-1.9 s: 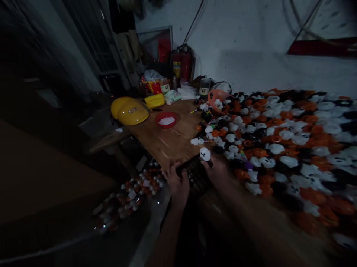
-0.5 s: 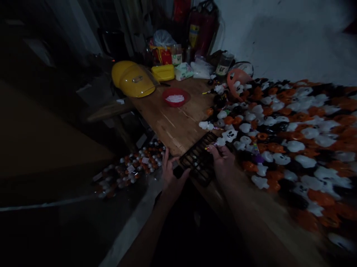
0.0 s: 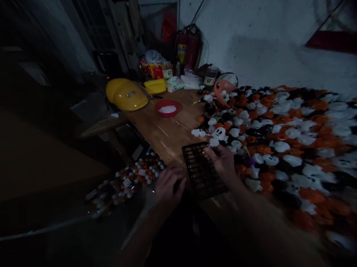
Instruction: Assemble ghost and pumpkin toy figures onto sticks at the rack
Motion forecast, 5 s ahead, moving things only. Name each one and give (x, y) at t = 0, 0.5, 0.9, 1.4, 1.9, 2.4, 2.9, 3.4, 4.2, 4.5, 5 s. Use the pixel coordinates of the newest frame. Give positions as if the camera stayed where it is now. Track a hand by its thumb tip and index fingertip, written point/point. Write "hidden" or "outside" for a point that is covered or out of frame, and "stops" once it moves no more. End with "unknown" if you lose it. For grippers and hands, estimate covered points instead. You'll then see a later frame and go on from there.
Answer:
white skull toy on a stick: (219, 135) (201, 144) (194, 144) (187, 144) (182, 149) (181, 151) (182, 150) (185, 151) (173, 148) (178, 152) (177, 149)
left hand: (183, 179)/(186, 178) (185, 167)/(180, 158) (184, 166)/(179, 156) (184, 167)/(178, 156) (178, 165)/(178, 154) (181, 159)/(182, 153) (182, 158)/(180, 153) (183, 158)/(180, 156) stops
right hand: (205, 150)/(206, 152) (199, 157)/(198, 158) (191, 158)/(189, 155) (180, 155)/(179, 154) (180, 160)/(179, 159) (182, 159)/(180, 161) (182, 160)/(179, 159) (235, 192)/(228, 183) (227, 204)/(220, 196) (222, 197)/(219, 198) unknown

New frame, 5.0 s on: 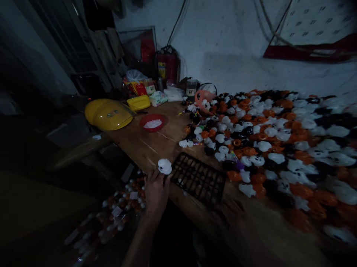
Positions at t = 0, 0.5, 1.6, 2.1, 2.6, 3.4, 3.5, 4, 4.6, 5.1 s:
black round-headed toy on a stick: hidden hidden (188, 144) (197, 149) (209, 157) (190, 157) (197, 155) (188, 149) (176, 159) (180, 160)
orange pumpkin toy on a stick: hidden hidden (179, 124) (175, 127) (172, 129) (159, 206) (164, 204) hidden hidden hidden

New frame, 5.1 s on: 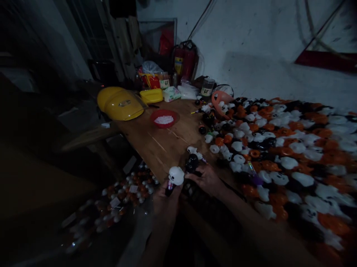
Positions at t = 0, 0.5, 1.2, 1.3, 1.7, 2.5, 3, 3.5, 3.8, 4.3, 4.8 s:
orange pumpkin toy on a stick: hidden hidden hidden hidden hidden (163, 222) outside (219, 164) (218, 160) (207, 151) (194, 158)
left hand: (183, 182)/(179, 179) (182, 181)/(179, 178) (182, 181)/(180, 178) (182, 182)/(180, 178) (184, 184)/(181, 179) (153, 191)/(167, 187) (130, 239)/(170, 238) (189, 173)/(187, 153) (197, 163)/(196, 151) (194, 166)/(192, 154) (193, 165)/(191, 149)
right hand: (186, 175)/(186, 177) (188, 177)/(186, 176) (185, 177)/(185, 177) (185, 176)/(185, 177) (189, 179)/(186, 183) (198, 179)/(193, 176) (176, 262)/(158, 249) (216, 186)/(206, 187) (217, 182)/(211, 190) (196, 164)/(195, 165) (194, 169)/(191, 168)

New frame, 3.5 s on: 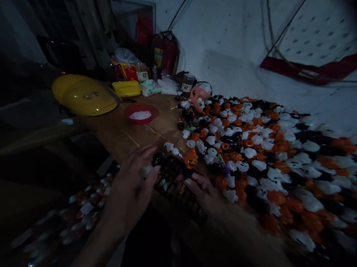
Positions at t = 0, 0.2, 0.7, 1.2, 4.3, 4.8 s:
orange pumpkin toy on a stick: (191, 159) (190, 155) (182, 147) (170, 155) (168, 151) (168, 151)
white ghost toy with green collar: hidden hidden hidden hidden (197, 149) (191, 158)
black cat toy with orange collar: hidden hidden hidden hidden (169, 198) (160, 192)
left hand: (157, 170)/(156, 150) (169, 159)/(170, 148) (167, 162)/(166, 150) (165, 162)/(165, 146) (181, 198)/(181, 193) (175, 194)/(173, 186)
right hand: (186, 180)/(178, 182) (189, 176)/(184, 184) (171, 161)/(171, 161) (169, 165)/(166, 165) (195, 164)/(189, 169) (188, 167)/(185, 171)

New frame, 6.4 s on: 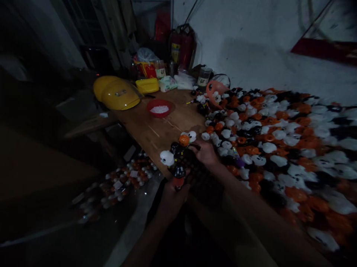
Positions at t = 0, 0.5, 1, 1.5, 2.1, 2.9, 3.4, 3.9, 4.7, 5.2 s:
black cat toy with orange collar: (179, 174) (188, 178) (188, 164) (184, 170) (190, 164) (178, 173) (176, 167) stops
white skull toy on a stick: (188, 136) (188, 136) (188, 136) (188, 136) (188, 136) (188, 136) (188, 136) (196, 130) (188, 150) (192, 152)
left hand: (190, 183)/(188, 173) (192, 196)/(194, 180) (175, 185)/(175, 174) (175, 181)/(177, 172) (174, 180)/(169, 173) (171, 181)/(174, 176) unknown
right hand: (192, 147)/(190, 145) (185, 194)/(180, 190) (187, 179)/(182, 185) (185, 185)/(189, 183) (182, 173)/(183, 172) (176, 177)/(176, 178) (189, 165)/(184, 162) (204, 138)/(202, 138) (186, 161)/(182, 159) (186, 162)/(182, 156)

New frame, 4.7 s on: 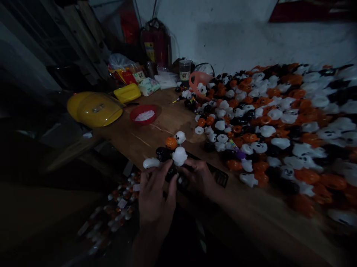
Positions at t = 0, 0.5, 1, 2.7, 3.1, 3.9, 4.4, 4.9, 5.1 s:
white skull toy on a stick: (179, 156) (185, 157) (176, 160) (179, 164) stops
left hand: (174, 174)/(171, 159) (172, 179)/(170, 164) (178, 169)/(173, 151) (190, 118)/(202, 114) (195, 125)/(199, 125) (188, 152)/(190, 141) (180, 157)/(185, 144) (196, 145)/(205, 135) (195, 148)/(201, 136)
right hand: (180, 168)/(175, 167) (181, 169)/(176, 163) (180, 172)/(175, 173) (221, 113)/(215, 114) (207, 115)/(203, 117) (194, 159)/(189, 158) (189, 161)/(186, 163) (192, 158)/(187, 161) (188, 161)/(184, 157)

